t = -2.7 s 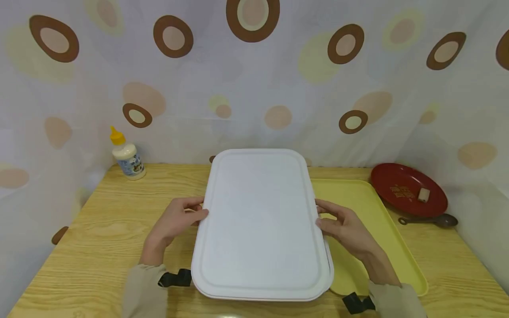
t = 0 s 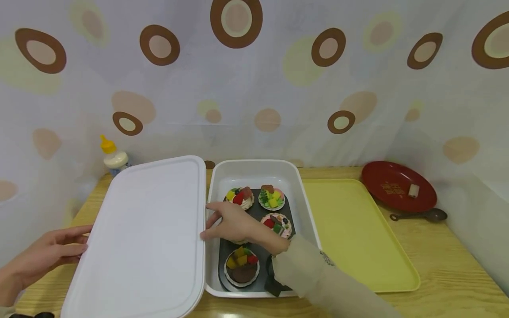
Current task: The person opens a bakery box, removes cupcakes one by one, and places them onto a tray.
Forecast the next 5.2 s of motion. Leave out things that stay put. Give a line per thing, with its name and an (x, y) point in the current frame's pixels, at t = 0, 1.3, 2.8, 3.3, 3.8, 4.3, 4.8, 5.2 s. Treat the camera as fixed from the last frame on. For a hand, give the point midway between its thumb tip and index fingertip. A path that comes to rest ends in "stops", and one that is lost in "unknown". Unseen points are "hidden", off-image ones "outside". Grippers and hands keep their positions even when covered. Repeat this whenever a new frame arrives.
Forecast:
left hand: (110, 232) (116, 234) (197, 203) (215, 210) stops
right hand: (212, 218) (208, 219) (277, 189) (289, 191) (289, 194) (286, 192) (282, 193) (280, 197)

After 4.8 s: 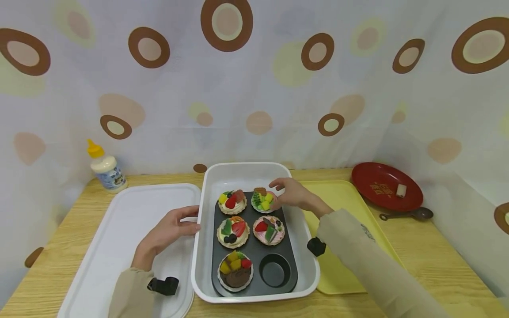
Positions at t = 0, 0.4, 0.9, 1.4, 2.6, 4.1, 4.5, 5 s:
cupcake with green tree and yellow fruit topping: (263, 201) (263, 201) (262, 200) (262, 200) (262, 199) (278, 179) (293, 171) (310, 173)
right hand: (275, 196) (272, 199) (270, 200) (270, 202) (271, 199) (285, 179) (299, 171) (313, 174)

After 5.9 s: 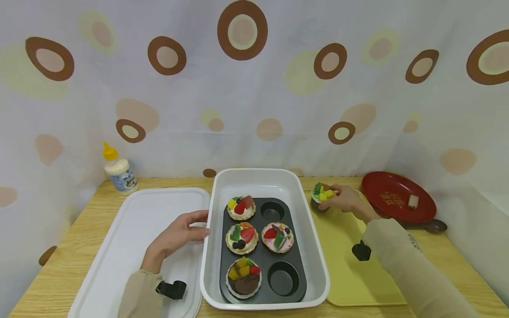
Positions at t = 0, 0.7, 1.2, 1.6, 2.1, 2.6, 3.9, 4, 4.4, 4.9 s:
right hand: (326, 196) (326, 197) (332, 190) (322, 185) (298, 193) (282, 207) (282, 224) (282, 225) (288, 231) (286, 235)

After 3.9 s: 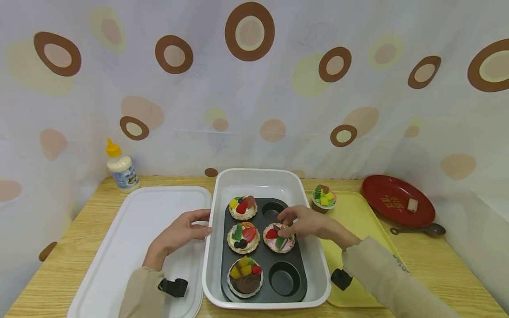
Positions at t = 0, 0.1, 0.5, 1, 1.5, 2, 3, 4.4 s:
pink frosted cupcake: (279, 238) (279, 238) (279, 238) (279, 237) (279, 237) (278, 237) (276, 233) (323, 189)
right hand: (283, 224) (284, 226) (289, 231) (287, 235) (284, 235) (284, 236) (282, 227) (325, 189)

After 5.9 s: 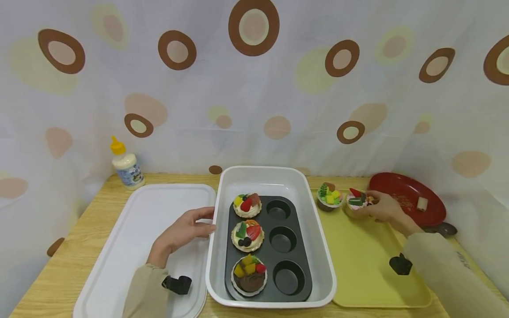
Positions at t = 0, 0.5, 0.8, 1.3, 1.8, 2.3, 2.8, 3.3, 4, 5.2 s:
right hand: (360, 201) (362, 202) (364, 202) (356, 179) (314, 182) (273, 187) (260, 193) (258, 197) (255, 203) (255, 206)

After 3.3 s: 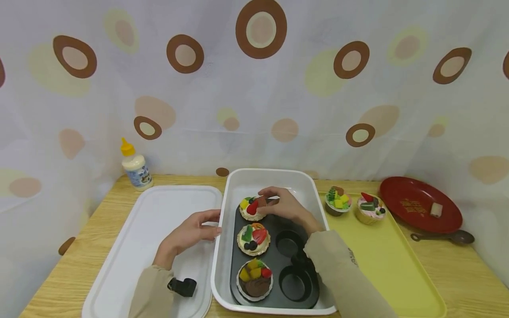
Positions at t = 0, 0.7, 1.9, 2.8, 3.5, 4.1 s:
cream cupcake with strawberry and yellow fruit: (253, 208) (253, 208) (253, 209) (254, 208) (257, 201) (256, 196)

